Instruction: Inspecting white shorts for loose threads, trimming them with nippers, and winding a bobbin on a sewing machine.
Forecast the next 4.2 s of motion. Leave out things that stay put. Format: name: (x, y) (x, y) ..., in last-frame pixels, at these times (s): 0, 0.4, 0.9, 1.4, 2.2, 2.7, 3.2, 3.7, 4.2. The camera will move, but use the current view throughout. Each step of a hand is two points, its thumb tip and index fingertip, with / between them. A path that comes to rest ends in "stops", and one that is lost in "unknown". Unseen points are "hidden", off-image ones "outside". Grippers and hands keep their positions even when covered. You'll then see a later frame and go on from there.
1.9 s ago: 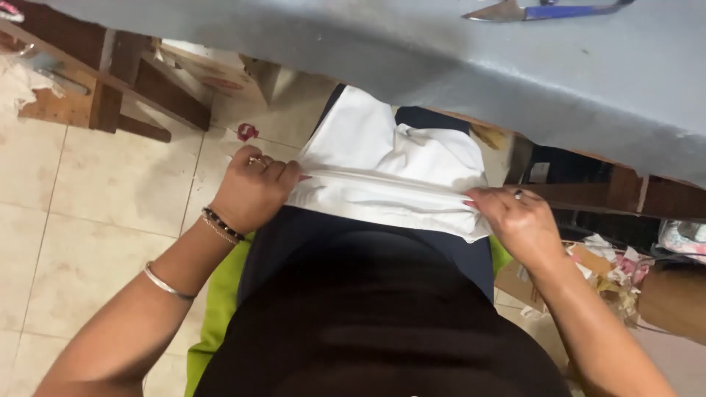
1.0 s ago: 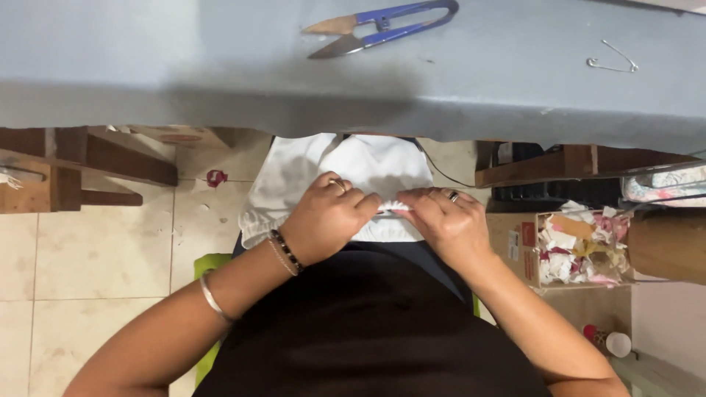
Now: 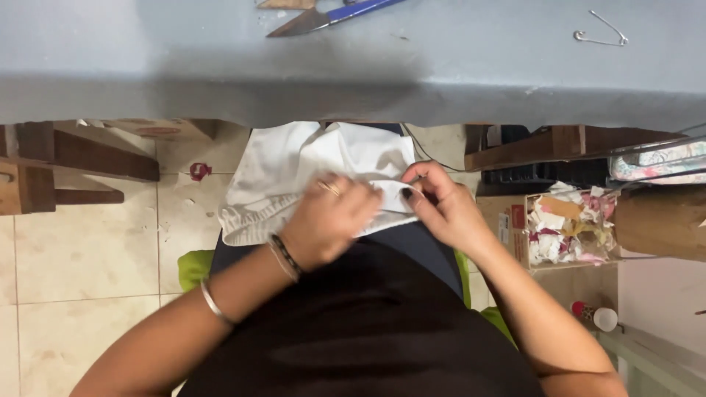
left hand: (361, 216)/(381, 197) (394, 208)/(407, 195) (370, 224)/(374, 222) (384, 222)/(387, 220) (383, 217)/(390, 209) (383, 222)/(381, 217) (381, 215)/(381, 217) (365, 233)/(370, 227) (349, 239)/(342, 242)
right hand: (413, 200)/(406, 179) (439, 200)/(407, 185) (430, 198)/(426, 200) (405, 220)/(401, 215) (395, 225)/(396, 218) (390, 215)/(393, 217) (394, 215)/(393, 213) (407, 209)/(404, 208) (392, 244)/(391, 230)

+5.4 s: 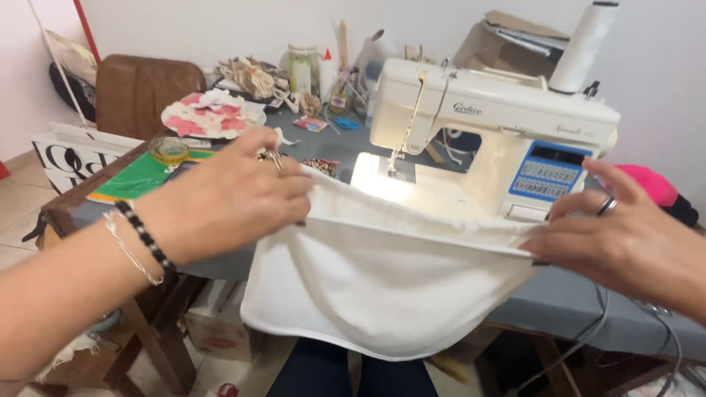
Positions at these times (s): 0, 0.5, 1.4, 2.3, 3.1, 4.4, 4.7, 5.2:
white shorts with elastic waistband: (381, 270) (390, 279) (353, 355) (354, 357) (358, 358) (368, 252) (381, 238) (366, 263)
left hand: (286, 214)/(292, 217) (250, 227)/(251, 220) outside (288, 380)/(286, 390) (261, 391)/(263, 378) (263, 181)/(261, 177) (203, 163)/(207, 147) (275, 208)/(290, 195)
right hand: (554, 262)/(526, 246) (565, 278)/(551, 257) outside (409, 379)/(411, 377) outside (528, 222)/(497, 216) (567, 209)/(543, 198) (505, 223)/(508, 208)

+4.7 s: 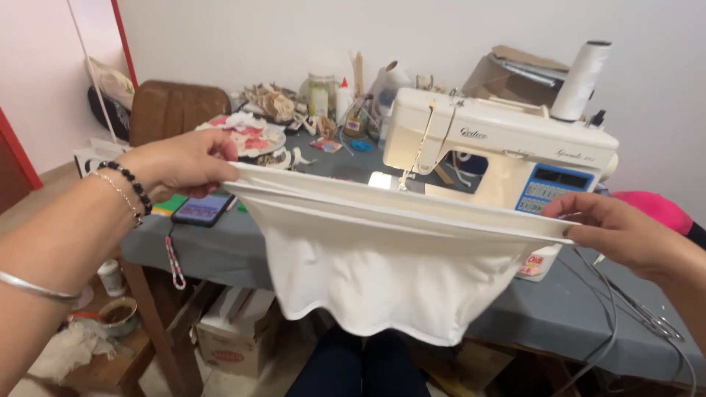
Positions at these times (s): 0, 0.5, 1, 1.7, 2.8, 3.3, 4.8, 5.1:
white shorts with elastic waistband: (388, 254) (373, 276) (375, 292) (381, 299) (366, 377) (364, 369) (365, 379) (366, 375)
left hand: (228, 179)/(232, 164) (290, 221)/(304, 211) (295, 241)/(304, 229) (304, 244)/(308, 246) outside outside outside outside
right hand: (568, 232)/(545, 221) (507, 243)/(510, 229) (500, 291)/(497, 280) (495, 277)/(490, 266) outside outside/(392, 394) (429, 395)/outside outside/(426, 395)

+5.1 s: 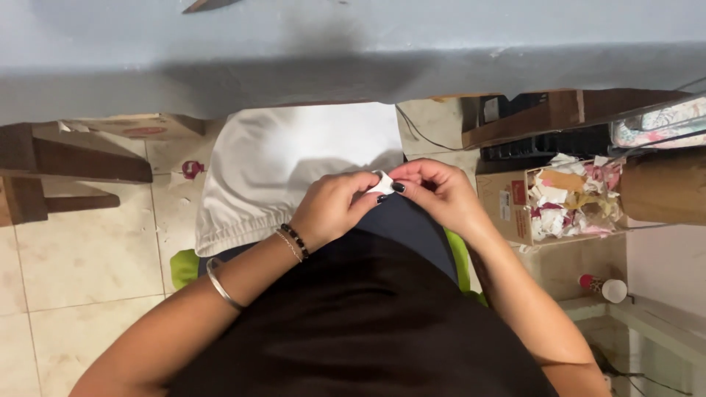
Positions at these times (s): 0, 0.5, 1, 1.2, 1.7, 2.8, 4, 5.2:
left hand: (381, 198)/(382, 184) (377, 195)/(384, 191) (380, 200)/(389, 193) (385, 205)/(386, 200) (382, 208)/(392, 200) (381, 209)/(386, 205) (385, 211)/(384, 207) (390, 217)/(384, 210)
right hand: (395, 188)/(390, 172) (389, 194)/(391, 193) (392, 199)/(399, 201) (391, 203)/(398, 207) (396, 205)/(403, 208) (393, 213)/(395, 208) (394, 222)/(396, 214) (397, 225)/(402, 212)

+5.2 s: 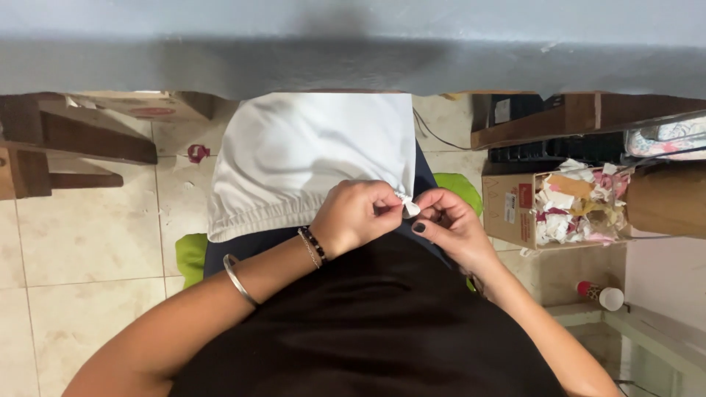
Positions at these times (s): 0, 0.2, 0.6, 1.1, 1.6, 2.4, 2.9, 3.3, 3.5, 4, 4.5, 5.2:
left hand: (404, 213)/(398, 205) (405, 212)/(401, 205) (400, 209)/(401, 208) (396, 198)/(388, 195) (398, 208)/(393, 206) (399, 205)/(390, 203) (395, 205)/(398, 183) (403, 211)/(405, 188) (408, 209)/(410, 188) (403, 204)/(408, 188) stops
right hand: (411, 221)/(416, 208) (409, 219)/(412, 208) (407, 222)/(410, 217) (431, 229)/(420, 233) (406, 229)/(413, 219) (403, 227)/(430, 184) (416, 207)/(416, 200) (420, 202)/(419, 198) (420, 204)/(418, 199) (413, 208)/(419, 194) (419, 201)/(419, 196) (411, 192)/(413, 193)

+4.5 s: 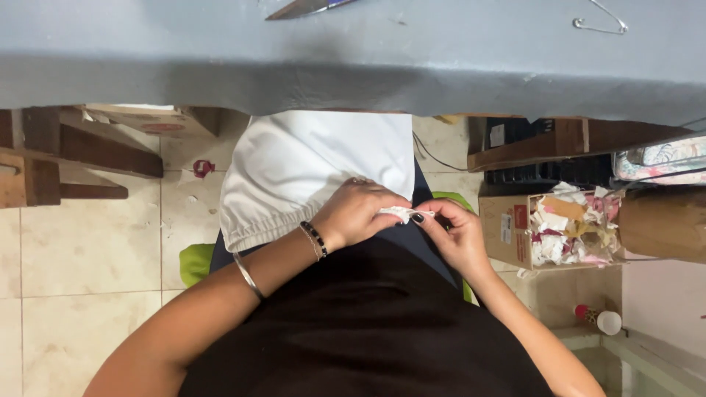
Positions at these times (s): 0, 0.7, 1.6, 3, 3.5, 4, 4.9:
white shorts with elastic waistband: (314, 168) (315, 169) (315, 170) (301, 159) hidden hidden (326, 175)
left hand: (403, 219)/(410, 204) (398, 220)/(405, 204) (402, 219)/(409, 209) (381, 197)/(397, 188) unknown
right hand: (417, 215)/(417, 211) (410, 207)/(411, 208) (415, 219)/(418, 211) outside outside unknown

